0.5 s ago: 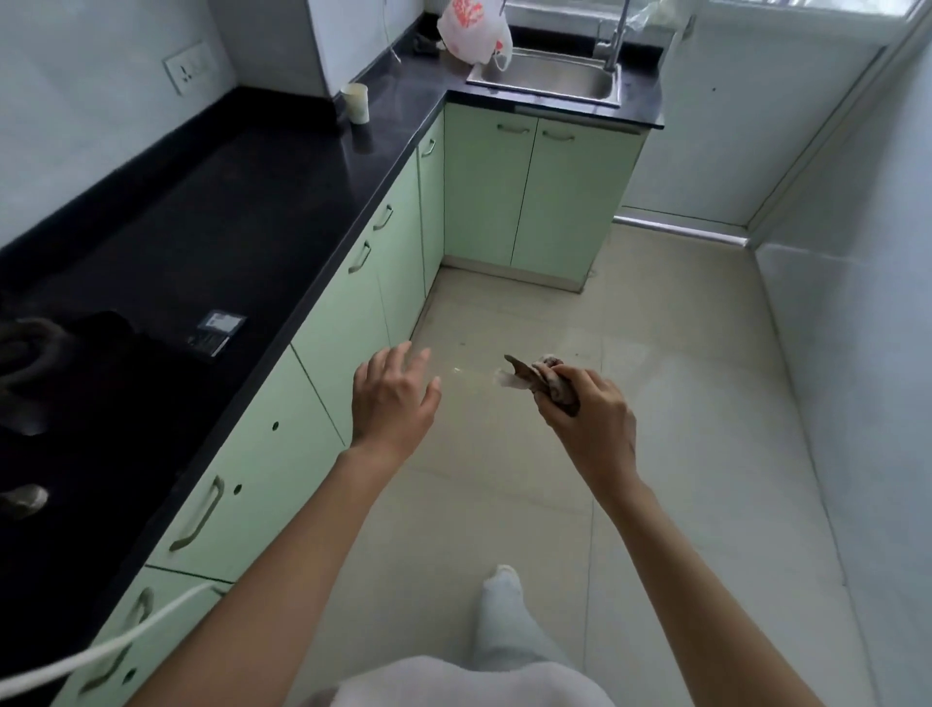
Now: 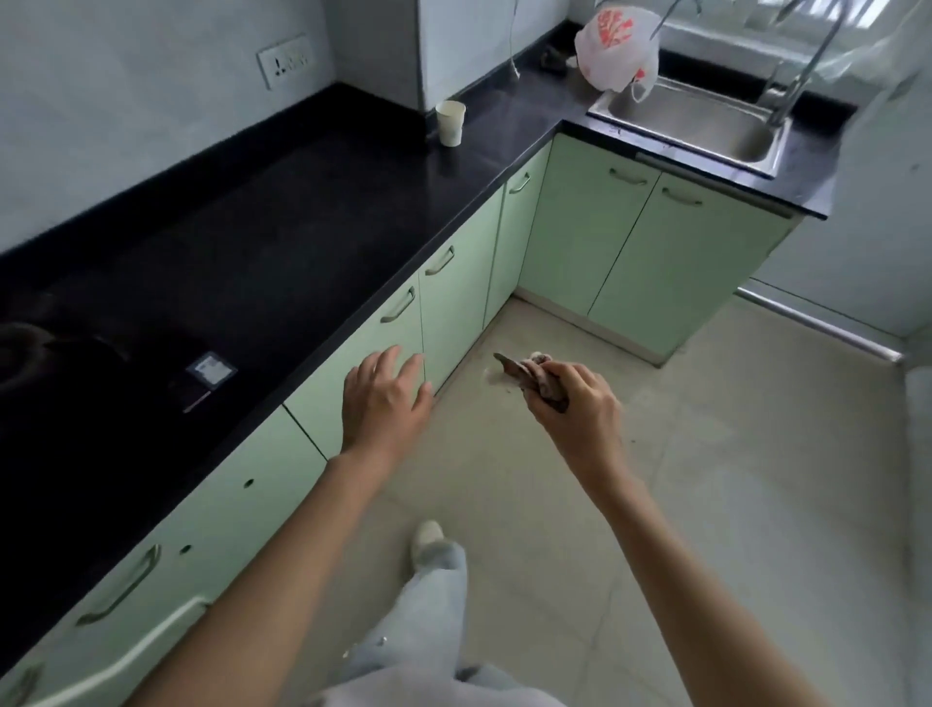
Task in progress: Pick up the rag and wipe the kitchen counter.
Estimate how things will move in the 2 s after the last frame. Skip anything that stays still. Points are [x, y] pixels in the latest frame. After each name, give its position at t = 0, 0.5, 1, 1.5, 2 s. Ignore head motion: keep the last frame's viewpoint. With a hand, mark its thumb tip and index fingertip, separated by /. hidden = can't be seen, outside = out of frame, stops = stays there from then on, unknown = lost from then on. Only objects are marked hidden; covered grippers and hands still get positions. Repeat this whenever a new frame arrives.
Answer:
crumpled brown and white rag: [532, 376] [499, 230] [489, 156] [407, 127] [332, 107]
left hand: [421, 382]/[411, 365] [420, 255]/[409, 239] [440, 190]/[426, 182] [378, 179]/[361, 171] [335, 157]/[316, 159]
right hand: [528, 393]/[544, 368] [500, 241]/[508, 218] [493, 163]/[495, 146] [414, 133]/[408, 117] [340, 111]/[331, 102]

